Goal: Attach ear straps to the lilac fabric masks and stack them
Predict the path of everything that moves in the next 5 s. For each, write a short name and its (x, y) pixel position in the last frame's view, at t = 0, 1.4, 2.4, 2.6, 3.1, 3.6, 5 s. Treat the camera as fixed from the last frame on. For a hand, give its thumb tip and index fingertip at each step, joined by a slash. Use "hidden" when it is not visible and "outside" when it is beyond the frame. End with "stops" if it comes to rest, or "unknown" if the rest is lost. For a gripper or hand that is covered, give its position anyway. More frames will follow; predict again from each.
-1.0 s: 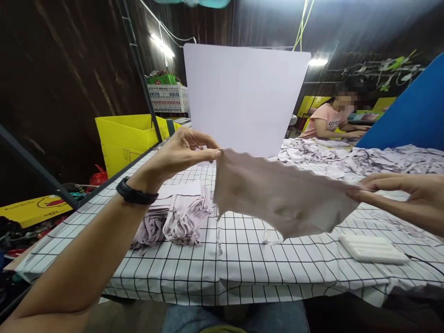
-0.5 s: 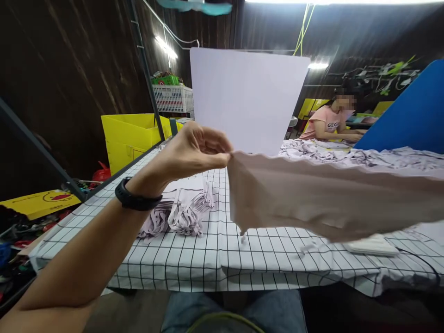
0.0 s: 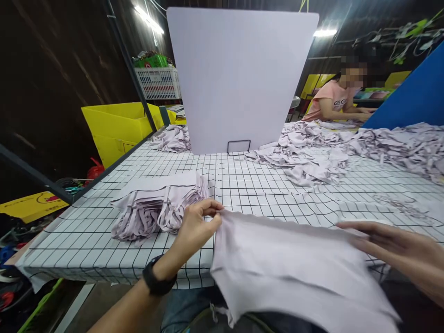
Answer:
lilac fabric piece with straps: (295, 270) (255, 220) (253, 218) (255, 217) (260, 216) (260, 214) (259, 212)
small orange-handled tool: hidden hidden outside outside (313, 279) hidden (295, 240)
left hand: (218, 216)/(225, 211) (305, 255)/(303, 239) (300, 248)/(303, 238) (300, 248)/(302, 238) (285, 243)/(296, 245) (290, 243)/(294, 248) (276, 224)/(276, 230)

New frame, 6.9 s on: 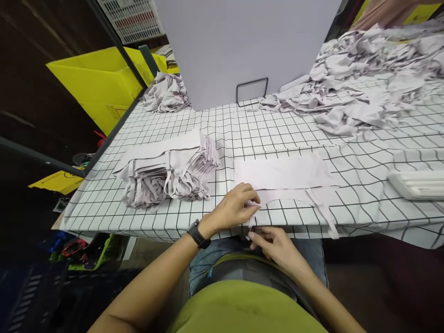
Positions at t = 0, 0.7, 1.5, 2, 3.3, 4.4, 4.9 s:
small orange-handled tool: hidden hidden hidden hidden hidden (308, 271) (295, 249)
left hand: (258, 204)/(258, 205) (260, 209)/(258, 210) (259, 209)/(258, 210) (260, 209)/(258, 209) (260, 209)/(258, 209) (288, 252)/(288, 255) (283, 236)/(290, 235)
right hand: (248, 230)/(248, 238) (267, 248)/(265, 238) (297, 294)/(287, 272) (299, 288)/(294, 284) (279, 284)/(281, 294) (307, 257)/(291, 234) (295, 236)/(281, 222)

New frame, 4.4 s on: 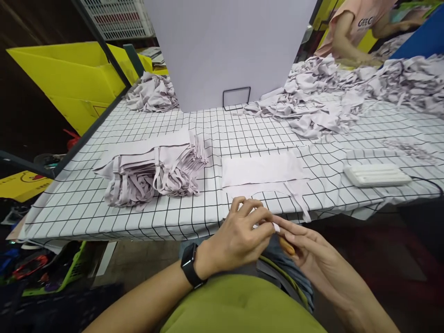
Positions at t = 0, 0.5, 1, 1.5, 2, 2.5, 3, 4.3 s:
lilac fabric piece with straps: (262, 173) (263, 175) (262, 174) (264, 176) (265, 177) (266, 176) (266, 178) (270, 180)
small orange-handled tool: (287, 245) (276, 229) (271, 224) (267, 222) (269, 218) (270, 214) (272, 209) (262, 186)
left hand: (271, 232)/(271, 235) (267, 220)/(272, 219) (263, 211)/(266, 213) (260, 205)/(261, 209) (258, 203)/(259, 207) (255, 203)/(257, 206) (242, 186)/(244, 184) (253, 180)/(250, 188)
right hand: (286, 232)/(272, 218) (276, 217)/(264, 209) (267, 211)/(258, 206) (263, 207)/(256, 209) (261, 205)/(255, 209) (263, 205)/(257, 202) (260, 192)/(261, 200) (250, 177)/(262, 186)

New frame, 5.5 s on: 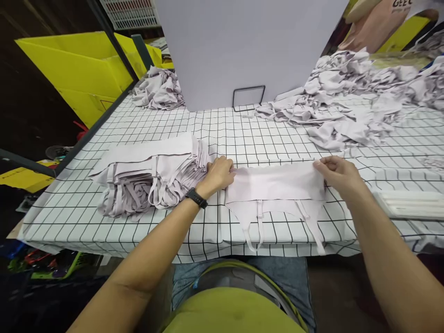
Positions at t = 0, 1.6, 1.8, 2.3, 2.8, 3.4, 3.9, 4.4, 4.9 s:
lilac fabric piece with straps: (275, 190) (156, 174) (168, 168) (158, 163) (144, 157) stops
lilac fabric piece with straps: hidden hidden hidden hidden (296, 100) (298, 172) (283, 185) (273, 202) (279, 212)
left hand: (232, 174)/(232, 173) (54, 161)/(58, 151) (100, 154)/(100, 145) unknown

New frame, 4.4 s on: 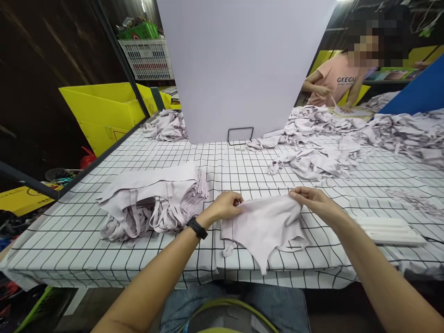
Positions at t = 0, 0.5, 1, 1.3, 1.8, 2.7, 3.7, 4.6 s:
lilac fabric piece with straps: (264, 227) (268, 236) (267, 243) (268, 246) (282, 231) (252, 214) (256, 190) (265, 161)
small orange-handled tool: hidden hidden hidden hidden hidden (275, 211) hidden (329, 176)
left hand: (242, 210)/(240, 211) (238, 232)/(243, 238) (237, 231)/(236, 229) (231, 230)/(231, 231) (232, 207)/(237, 206) (239, 184)/(241, 183) (254, 158)/(258, 146) (246, 129)/(246, 120)
right hand: (288, 192)/(289, 200) (300, 233)/(298, 236) (290, 230)/(291, 223) (293, 232)/(295, 232) (302, 216)/(296, 224) (269, 192)/(264, 201) (252, 209)/(248, 196) (337, 150)/(339, 170)

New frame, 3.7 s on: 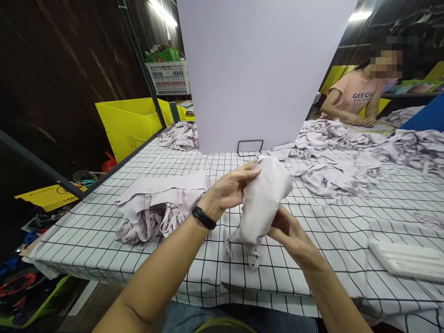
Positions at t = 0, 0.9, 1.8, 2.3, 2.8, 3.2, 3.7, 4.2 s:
lilac fabric piece with straps: (264, 203) (274, 175) (270, 194) (272, 206) (272, 203) (265, 207) (274, 231) (270, 208)
left hand: (262, 171)/(266, 161) (255, 145)/(255, 136) (271, 168)/(274, 157) (282, 216)/(275, 202) (256, 180)/(261, 187) (261, 175)/(259, 169) (248, 207)/(242, 182) (240, 173)/(234, 155)
right hand: (260, 222)/(255, 209) (347, 169)/(351, 189) (261, 206)/(263, 202) (277, 178)/(286, 191) (299, 179)/(294, 184) (265, 223)/(265, 226) (285, 205)/(298, 223) unknown

